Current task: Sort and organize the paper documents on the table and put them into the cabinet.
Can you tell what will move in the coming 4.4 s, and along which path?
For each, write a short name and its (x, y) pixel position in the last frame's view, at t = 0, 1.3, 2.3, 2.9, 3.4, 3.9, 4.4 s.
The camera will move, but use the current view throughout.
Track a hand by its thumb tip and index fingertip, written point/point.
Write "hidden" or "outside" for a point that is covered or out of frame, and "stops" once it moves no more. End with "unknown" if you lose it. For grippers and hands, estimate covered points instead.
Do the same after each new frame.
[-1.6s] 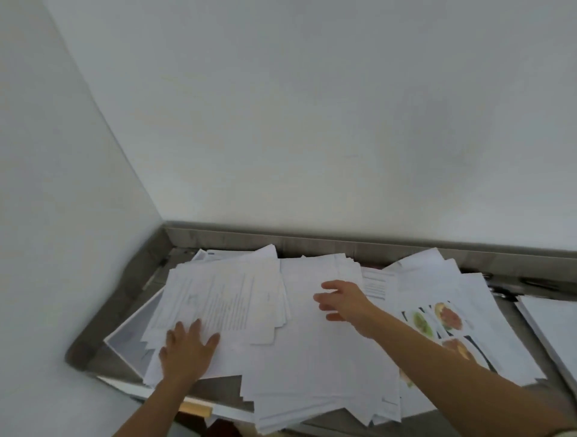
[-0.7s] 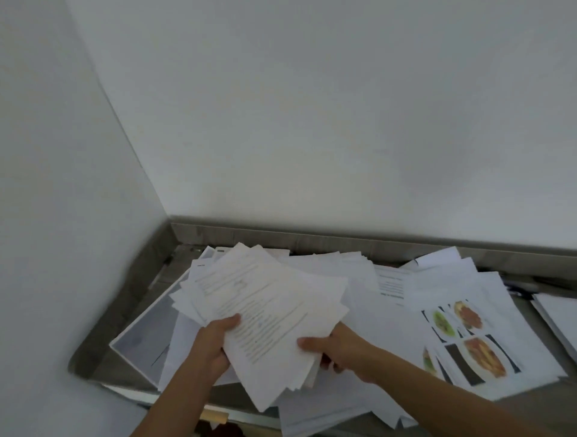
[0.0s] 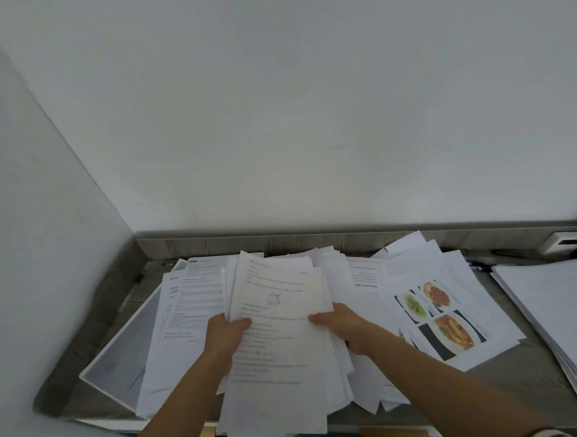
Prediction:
stack of handwritten and white sheets: (278, 342) (258, 348) (257, 348) (271, 341) (273, 342) (267, 349) (271, 344)
blank white sheets: (341, 293) (337, 323) (341, 320) (365, 320) (390, 284) (364, 316) (358, 243)
left hand: (251, 322)/(249, 317) (233, 344)/(232, 334) (231, 345)/(231, 334) (248, 336)/(244, 330) stops
right hand: (307, 316)/(310, 315) (351, 298)/(355, 294) (345, 294)/(343, 294) (414, 319)/(422, 306) (410, 228)/(407, 229) (361, 294)/(363, 258) (373, 218)/(375, 222)

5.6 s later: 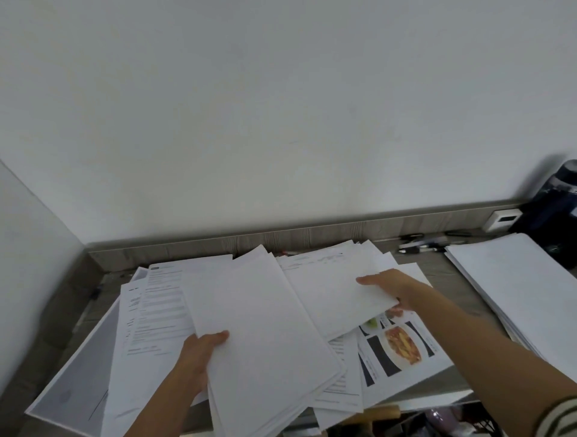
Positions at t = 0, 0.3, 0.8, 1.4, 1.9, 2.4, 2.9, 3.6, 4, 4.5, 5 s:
stack of handwritten and white sheets: (261, 342) (257, 338) (251, 335) (246, 326) (254, 241) (277, 272) (287, 253) (509, 286) (522, 308) (511, 283) (511, 283)
white sheets with printed header: (334, 288) (298, 228) (299, 215) hidden hidden hidden hidden hidden hidden hidden hidden
left hand: (231, 336)/(228, 333) (227, 336)/(223, 333) (218, 337)/(216, 335) (217, 318)/(217, 316) (221, 258)/(215, 240) (249, 267)/(244, 239) (269, 260)/(263, 243) (500, 299)/(499, 291) (538, 322)/(538, 319) (406, 309)/(409, 305) (245, 379)/(227, 358)
right hand: (358, 283)/(371, 289) (340, 217)/(341, 223) (364, 188)/(342, 189) (268, 363)/(266, 369) (306, 258)/(303, 230) (303, 266)/(297, 243) (327, 261)/(322, 254) (572, 268)/(569, 268) outside (494, 280)/(486, 265) (344, 312)/(344, 309)

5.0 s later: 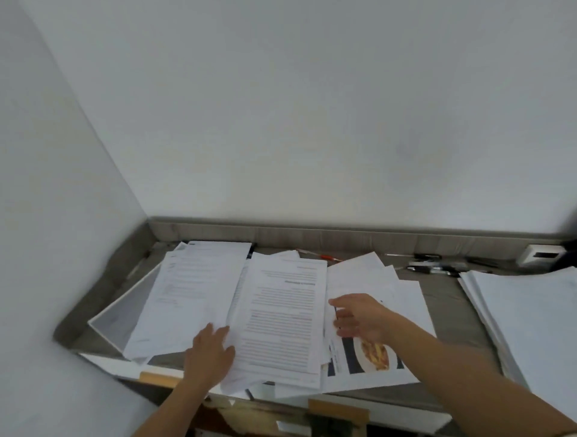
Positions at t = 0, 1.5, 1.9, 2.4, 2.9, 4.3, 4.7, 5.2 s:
dense text printed sheets: (281, 320) (278, 305) (276, 235) (283, 261) (270, 253) (495, 323) outside (515, 315)
left hand: (232, 340)/(224, 321) (224, 310)/(224, 302) (247, 258)/(248, 240) (259, 268)/(259, 249) (254, 233)/(249, 220) (437, 302)/(438, 292) (542, 373)/(557, 361) (432, 333)/(426, 320)
right hand: (326, 304)/(331, 304) (297, 291)/(296, 287) (307, 248)/(306, 231) (309, 260)/(308, 241) (307, 235)/(309, 218) (513, 301)/(512, 295) outside (515, 308)/(516, 284)

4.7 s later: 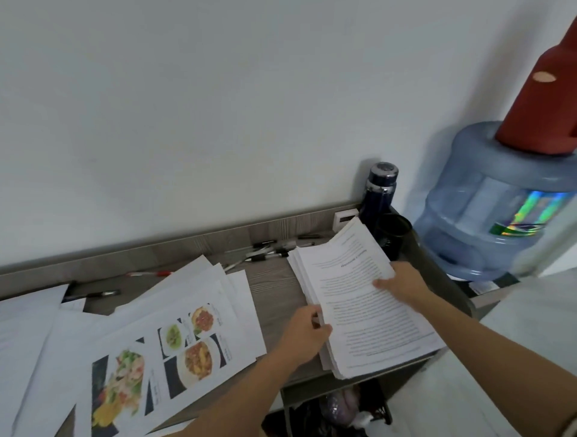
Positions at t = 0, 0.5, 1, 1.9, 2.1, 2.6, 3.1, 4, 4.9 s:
dense text printed sheets: (365, 302) (286, 281) stops
printed document sheets with logo: (23, 351) (23, 351) (23, 351) (62, 360) (105, 359) (146, 369) (142, 376) hidden hidden
food photo menu sheets: (167, 356) (167, 356) (167, 356) (167, 356) (167, 356) (167, 356) (192, 341) (65, 371) (29, 310)
left hand: (329, 326)/(339, 311) (251, 323)/(249, 311) (7, 397)/outside outside outside/(9, 352) (72, 385)/(82, 376) (71, 385)/(77, 376) (24, 365)/(58, 360) outside/(1, 304)
right hand: (374, 284)/(377, 276) (315, 275)/(316, 253) (142, 323)/(147, 313) (10, 350)/(24, 337) (59, 359)/(81, 330) (212, 288)/(232, 273) (188, 312)/(201, 305) (132, 355)/(128, 351) (98, 296)/(100, 275)

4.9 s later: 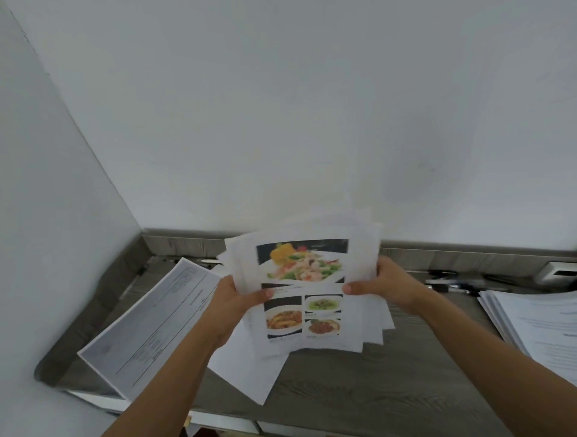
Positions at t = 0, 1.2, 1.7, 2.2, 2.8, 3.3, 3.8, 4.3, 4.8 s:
food photo menu sheets: (302, 288) (197, 328) (148, 372) (134, 365) (162, 363) (163, 363) (139, 378) hidden hidden
grey printed form sheets: (149, 329) (149, 329) (149, 329) (196, 294) (251, 331) (225, 270) (212, 315) (189, 342) (208, 285)
loose white sheets: (248, 365) (248, 365) (248, 365) (248, 365) (155, 277) (111, 223) (116, 247) hidden hidden
left hand: (281, 295)/(271, 274) (171, 334)/(173, 322) (123, 380)/(126, 366) (106, 373)/(111, 356) (141, 371)/(141, 359) (138, 372)/(141, 361) (119, 339)/(148, 345) (158, 332)/(162, 314) (183, 288)/(179, 267)
right hand: (344, 292)/(338, 270) (251, 276)/(250, 284) (201, 288)/(204, 297) (209, 272)/(203, 276) (213, 293)/(220, 273) (229, 227)/(236, 227) (235, 268)/(236, 269) (216, 305)/(227, 288) (244, 271)/(239, 254)

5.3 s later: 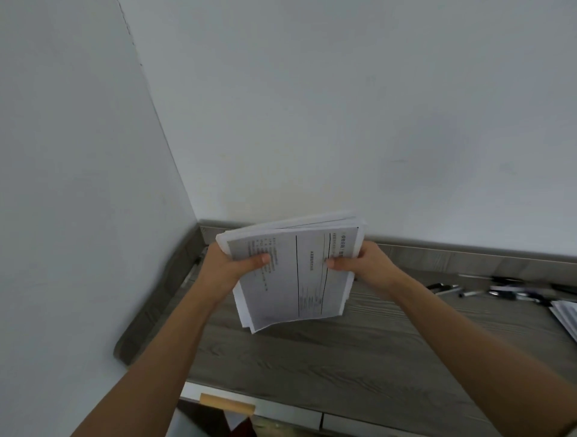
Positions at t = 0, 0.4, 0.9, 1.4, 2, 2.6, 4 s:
grey printed form sheets: (293, 275) (292, 291) (374, 302) outside outside outside outside
left hand: (269, 261)/(264, 239) (268, 281)/(264, 265) (342, 283)/(339, 271) outside outside outside outside
right hand: (328, 266)/(322, 250) (319, 287)/(316, 270) (410, 313)/(405, 306) outside outside outside outside

